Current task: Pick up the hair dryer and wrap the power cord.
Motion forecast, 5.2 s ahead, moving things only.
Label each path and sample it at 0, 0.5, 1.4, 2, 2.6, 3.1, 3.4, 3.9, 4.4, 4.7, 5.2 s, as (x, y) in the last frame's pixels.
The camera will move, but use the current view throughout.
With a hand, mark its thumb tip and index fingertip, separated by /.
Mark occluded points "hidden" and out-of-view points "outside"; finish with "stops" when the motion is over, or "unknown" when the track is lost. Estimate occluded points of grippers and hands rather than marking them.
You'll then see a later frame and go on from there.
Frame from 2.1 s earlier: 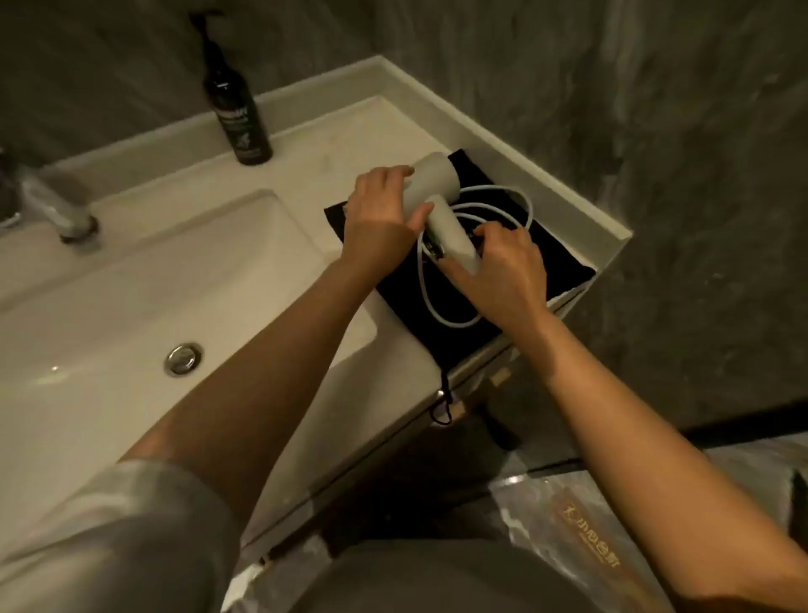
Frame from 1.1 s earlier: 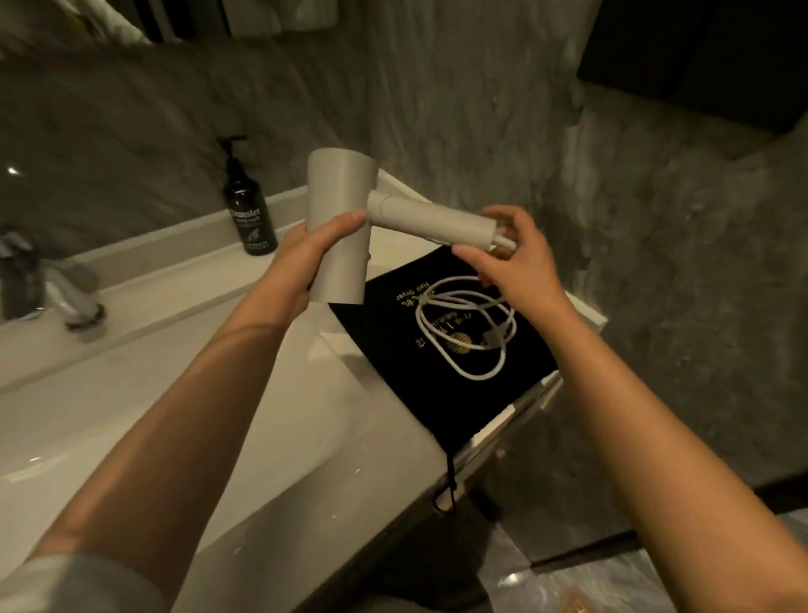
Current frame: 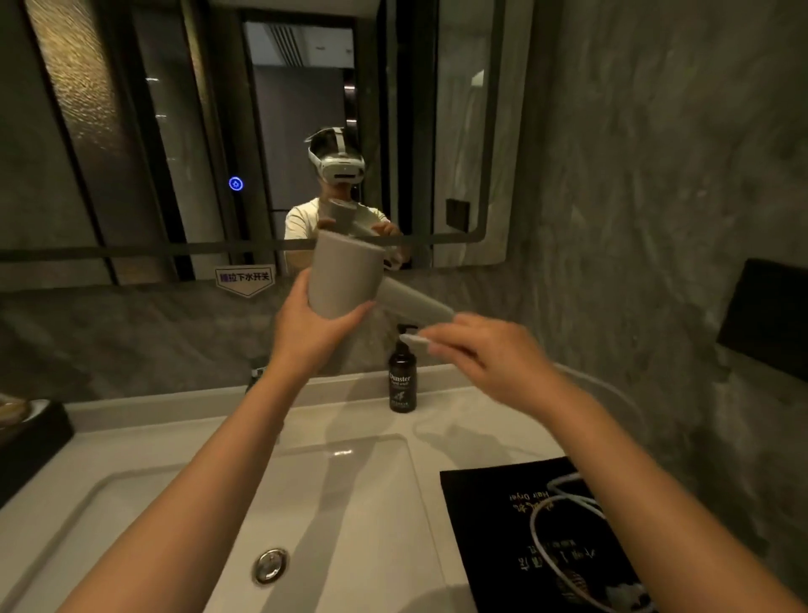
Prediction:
white hair dryer with cord: (360, 281) (383, 303) (371, 286) (339, 241) (375, 269) (381, 229) (339, 223) (375, 246) (406, 229) (392, 196) (394, 235)
left hand: (370, 303)/(329, 269) (380, 311)/(375, 300) (379, 307)/(359, 269) (349, 242)/(326, 246) (371, 275)/(360, 258) (376, 233)/(376, 242) (354, 226)/(315, 228) (381, 256)/(356, 227) (398, 237)/(404, 230) (397, 194)/(382, 208) (409, 257)/(368, 214)
right hand: (431, 343)/(413, 328) (426, 307)/(408, 299) (454, 219)/(445, 212) (427, 312)/(408, 308) (457, 230)/(458, 230) (444, 245)/(421, 266) (462, 288)/(450, 287) (465, 201)/(458, 194) (488, 215)/(476, 191) (474, 239)/(452, 262) (478, 200)/(469, 197)

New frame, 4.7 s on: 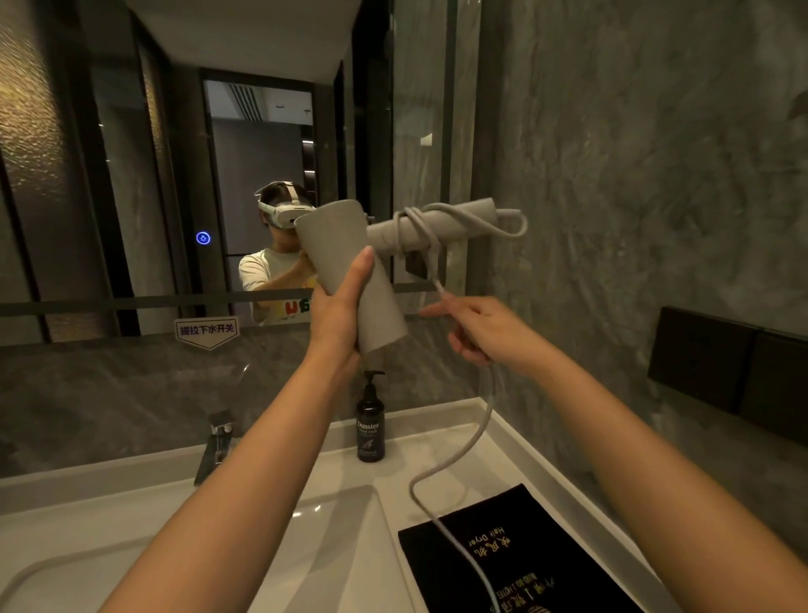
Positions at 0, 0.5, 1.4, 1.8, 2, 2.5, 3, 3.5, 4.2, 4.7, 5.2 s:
white hair dryer with cord: (366, 255) (369, 291) (355, 260) (379, 312) (370, 298) (319, 267) (387, 331) (360, 298) (397, 366) (426, 413) (490, 518)
left hand: (371, 255)/(355, 265) (382, 310)/(343, 271) (371, 263)/(326, 261) (383, 326)/(360, 290) (365, 305)/(364, 290) (326, 271)/(301, 279) (386, 348)/(378, 317) (361, 301)/(342, 307) (390, 364)/(403, 378) (420, 397)/(446, 431) (518, 465)/(501, 407)
right hand: (441, 294)/(421, 313) (444, 261)/(436, 258) (461, 316)/(455, 317) (469, 251)/(469, 244) (461, 260)/(455, 271) (442, 322)/(438, 330) (464, 286)/(460, 286) (438, 351)/(446, 379) (492, 331)/(474, 311) (509, 357)/(490, 345) (499, 405)/(494, 418)

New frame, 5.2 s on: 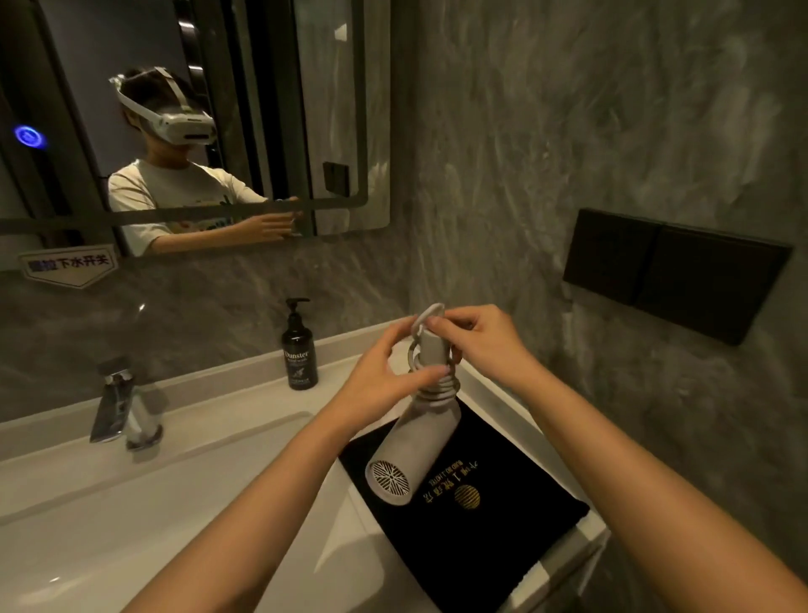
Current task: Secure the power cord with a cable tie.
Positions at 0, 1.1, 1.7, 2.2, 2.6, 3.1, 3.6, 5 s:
white hair dryer with cord: (420, 423) (428, 460) (424, 460) (457, 452) (459, 458) (467, 468) (474, 471) (480, 478)
left hand: (445, 372)/(428, 320) (433, 395)/(423, 381) (428, 401)/(418, 379) (460, 391)/(451, 373) (449, 395)/(444, 371) (448, 387)/(440, 357) (450, 388)/(443, 365) (450, 392)/(451, 383)
right hand: (426, 318)/(422, 330) (443, 397)/(432, 371) (414, 379)/(428, 385) (445, 375)/(464, 379) (455, 380)/(471, 385) (453, 380)/(478, 385) (455, 382)/(482, 385) (463, 386)/(487, 383)

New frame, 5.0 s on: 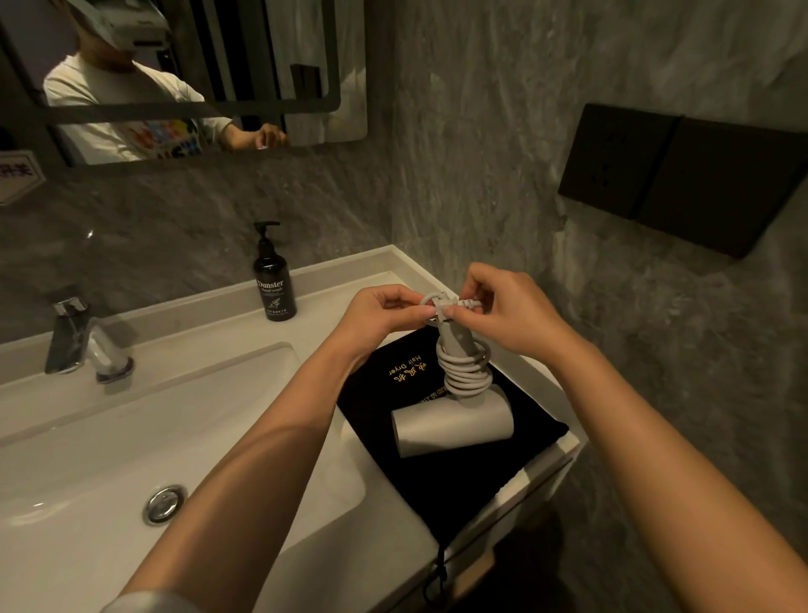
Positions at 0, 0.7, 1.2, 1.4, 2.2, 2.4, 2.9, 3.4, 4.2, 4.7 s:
white hair dryer with cord: (460, 401) (460, 399) (461, 400) (463, 398) (465, 405) (466, 404) (468, 405) (469, 401) (451, 393) (415, 423)
left hand: (431, 317)/(432, 308) (434, 308)/(429, 303) (432, 300)/(429, 297) (432, 298)/(433, 290) (431, 305)/(430, 300) (434, 305)/(433, 299) (439, 305)/(437, 297) (445, 303)/(442, 293) (401, 374)/(406, 402) (369, 405)/(365, 401)
right hand: (445, 310)/(470, 307) (444, 305)/(473, 304) (442, 302)/(464, 298) (440, 299)/(461, 296) (439, 305)/(458, 297) (436, 314)/(463, 304) (446, 336)/(453, 316) (453, 324)/(459, 315) (463, 324)/(465, 303) (520, 470)/(470, 431)

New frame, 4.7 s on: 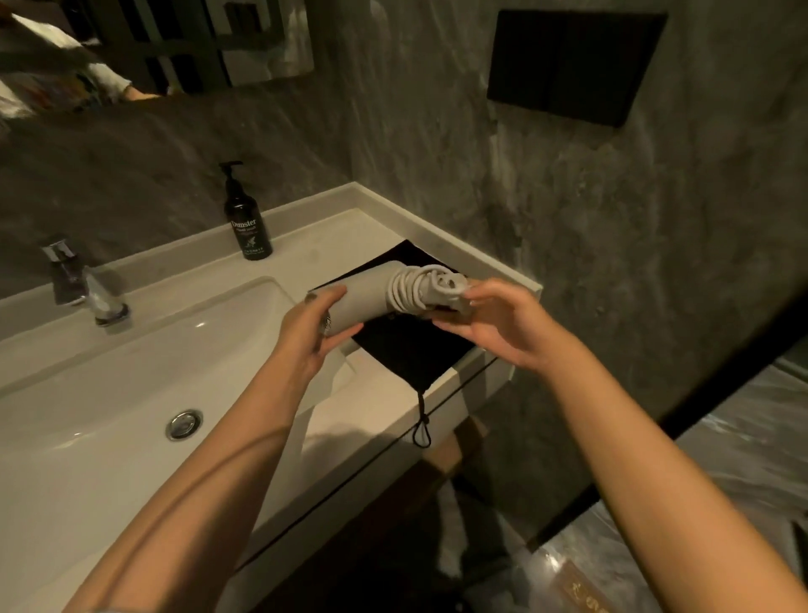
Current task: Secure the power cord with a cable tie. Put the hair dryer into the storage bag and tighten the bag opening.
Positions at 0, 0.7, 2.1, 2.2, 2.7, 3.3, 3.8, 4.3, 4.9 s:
white hair dryer with cord: (385, 292) (481, 306) (463, 350) (466, 339) (457, 342) (460, 350) (443, 348) (444, 356) (419, 268)
black drawstring storage bag: (410, 326) (410, 326) (432, 309) (433, 307) (429, 310) (427, 314) (421, 311) (420, 318) (414, 273)
left hand: (347, 290)/(344, 292) (396, 287)/(402, 295) (413, 315)/(412, 311) (414, 317)/(413, 313) (424, 324)/(432, 319) (417, 326)/(418, 320) (412, 341)/(418, 337) (401, 393)/(379, 410) (337, 271)/(348, 275)
right hand: (460, 293)/(428, 288) (517, 334)/(517, 342) (518, 365)/(510, 384) (517, 355)/(510, 372) (444, 337)/(462, 330) (461, 395)/(480, 348) (436, 360)/(462, 330) (503, 329)/(508, 332) (480, 248)/(480, 249)

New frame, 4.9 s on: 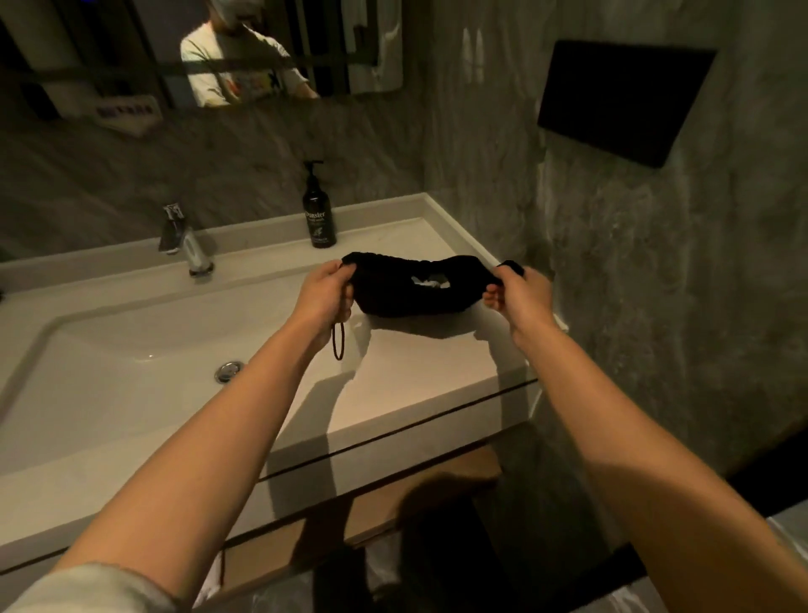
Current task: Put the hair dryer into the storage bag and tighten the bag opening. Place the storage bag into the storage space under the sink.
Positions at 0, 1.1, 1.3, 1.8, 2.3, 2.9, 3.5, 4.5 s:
black drawstring storage bag: (419, 284) (392, 242) (389, 249) (405, 255) (402, 249) (404, 255) (405, 248) (371, 328)
left hand: (351, 268)/(357, 273) (316, 145)/(312, 176) (281, 131)/(286, 157) (292, 174)/(301, 188) (388, 168)/(392, 189) (369, 162)/(372, 165) (369, 197)/(359, 187) (361, 288)/(364, 294)
right hand: (494, 275)/(493, 276) (323, 176)/(327, 155) (347, 171)/(355, 172) (382, 176)/(384, 182) (384, 183)/(384, 182) (385, 192)/(400, 192) (412, 188)/(423, 173) (375, 354)/(387, 345)

